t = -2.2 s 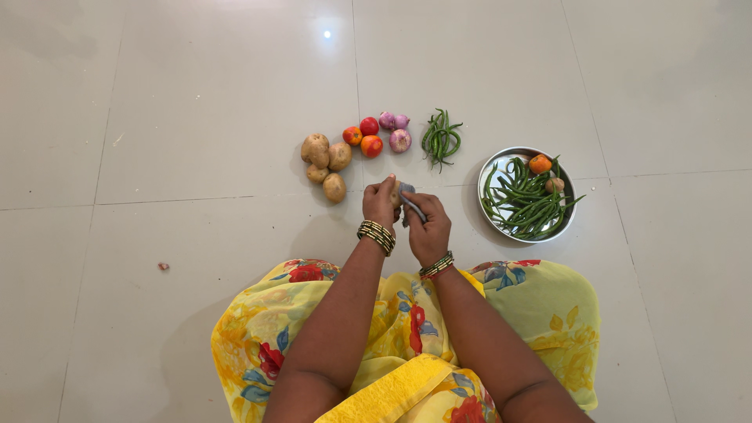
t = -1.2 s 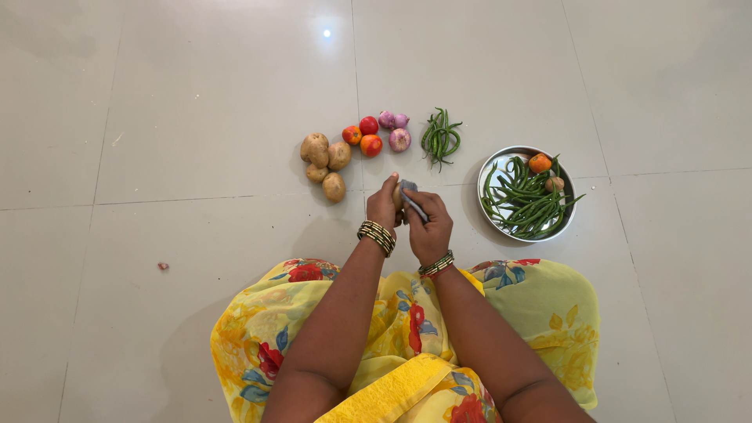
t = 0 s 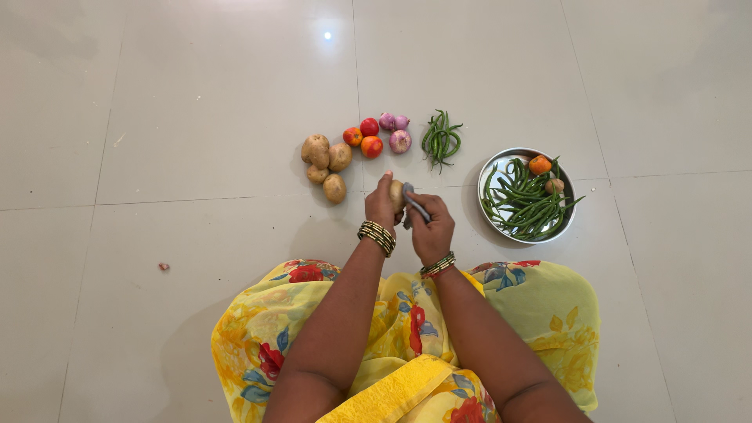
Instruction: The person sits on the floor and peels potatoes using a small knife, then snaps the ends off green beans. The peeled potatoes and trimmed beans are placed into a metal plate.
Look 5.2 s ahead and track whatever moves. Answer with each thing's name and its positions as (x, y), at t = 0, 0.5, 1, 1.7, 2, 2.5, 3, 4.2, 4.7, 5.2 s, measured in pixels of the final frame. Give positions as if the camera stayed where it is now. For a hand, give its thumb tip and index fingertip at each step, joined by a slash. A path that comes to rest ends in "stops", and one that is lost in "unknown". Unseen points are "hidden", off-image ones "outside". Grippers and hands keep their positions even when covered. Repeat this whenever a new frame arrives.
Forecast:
left hand: (388, 171)/(398, 190) (384, 170)/(393, 184) (385, 171)/(391, 185) (387, 175)/(395, 186) (395, 178)/(400, 190) (402, 178)/(405, 195) (395, 172)/(402, 187) (394, 173)/(399, 183) (396, 173)/(401, 184) (391, 171)/(400, 188)

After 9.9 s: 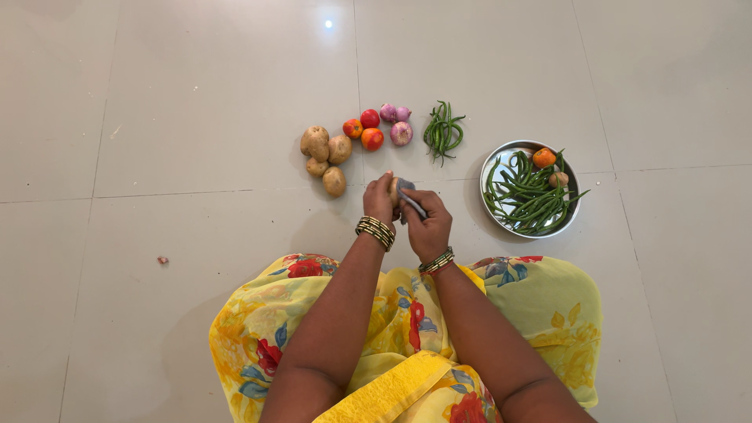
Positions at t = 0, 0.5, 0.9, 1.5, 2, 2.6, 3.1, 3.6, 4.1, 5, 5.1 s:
small oval potato: (394, 190) (397, 193) (393, 192) (389, 187) (282, 161) (285, 153) (307, 163) stops
small gray cloth: (407, 196) (410, 195) (408, 197) (412, 199) (419, 200) (417, 199) (415, 201) (502, 172) (566, 225) (562, 206) (561, 205)
left hand: (389, 170)/(394, 180) (396, 170)/(401, 185) (393, 168)/(399, 185) (377, 165)/(384, 177) (289, 147)/(279, 157) (294, 144)/(275, 150) (273, 131)/(263, 137) (329, 161)/(329, 159) (376, 167)/(376, 168) (391, 173)/(388, 175) (393, 176)/(390, 177)
right hand: (407, 203)/(407, 193) (412, 201)/(413, 190) (409, 203)/(410, 193) (415, 196)/(416, 188) (423, 194)/(423, 188) (422, 193)/(421, 189) (425, 197)/(426, 189) (498, 156)/(505, 158) (551, 199)/(564, 205) (560, 184)/(560, 184) (557, 183)/(559, 181)

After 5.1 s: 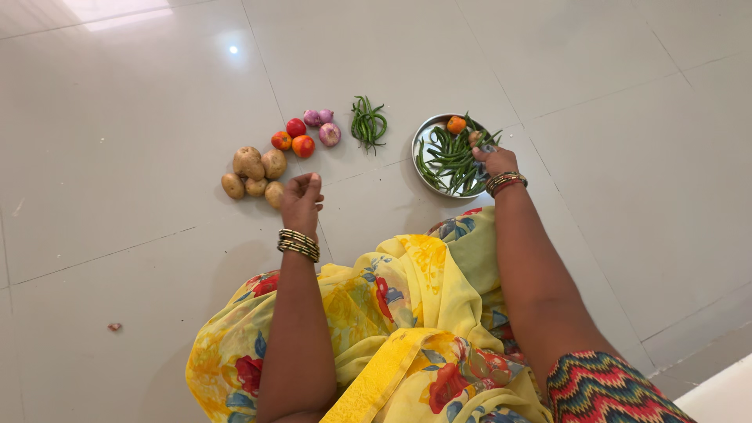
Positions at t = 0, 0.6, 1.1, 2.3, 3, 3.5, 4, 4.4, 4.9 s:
small gray cloth: (482, 169) (377, 194) (394, 180) (364, 198) (365, 184) (372, 182) (372, 180) (364, 184) (368, 190)
pair of green beans: (488, 143) (361, 173) (351, 189) (353, 185) (366, 185) (369, 189) (371, 186) (367, 183) (354, 179)
left hand: (317, 177)/(316, 179) (357, 194)/(359, 197) (335, 191)/(340, 196) (352, 203)/(348, 204) (362, 206)/(356, 210) (362, 204)/(356, 213) (360, 202)/(356, 214) (358, 199)/(353, 212) (346, 193)/(341, 207)
right hand: (474, 150)/(475, 147) (359, 189)/(355, 182) (375, 170)/(374, 164) (360, 188)/(354, 179) (363, 185)/(363, 161) (374, 173)/(372, 157) (380, 169)/(377, 158) (366, 181)/(363, 163) (366, 183)/(369, 170)

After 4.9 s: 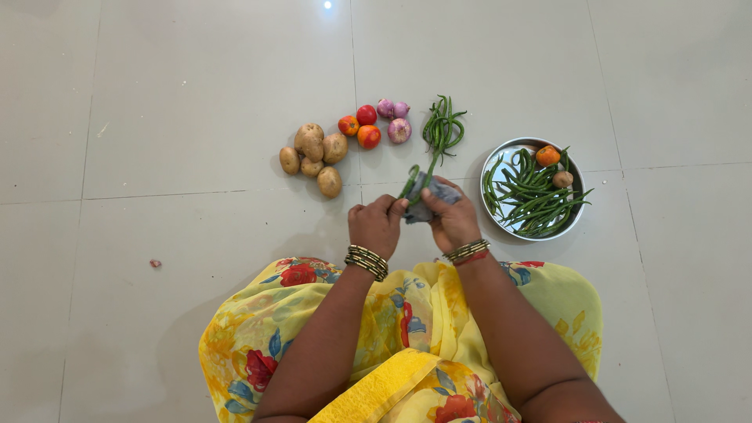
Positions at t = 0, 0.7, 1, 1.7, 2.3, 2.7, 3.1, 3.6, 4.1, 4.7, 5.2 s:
small gray cloth: (428, 199) (437, 195) (431, 197) (452, 185) (434, 195) (435, 194) (431, 194) (432, 193) (432, 194) (418, 199) (413, 201)
left hand: (406, 199)/(396, 212) (416, 206)/(406, 214) (410, 202)/(403, 208) (418, 210)/(407, 215) (412, 211)/(402, 216) (411, 214)/(401, 220) (409, 212)/(399, 218) (409, 211)/(397, 218) stops
right hand: (428, 192)/(434, 177) (430, 186)/(435, 178) (426, 187)/(431, 179) (452, 176)/(459, 166) (433, 190)/(430, 176) (436, 190)/(429, 177) (433, 192)/(426, 179) (436, 190)/(429, 176) (435, 193)/(428, 176) (422, 204)/(414, 186) (418, 208)/(408, 189)

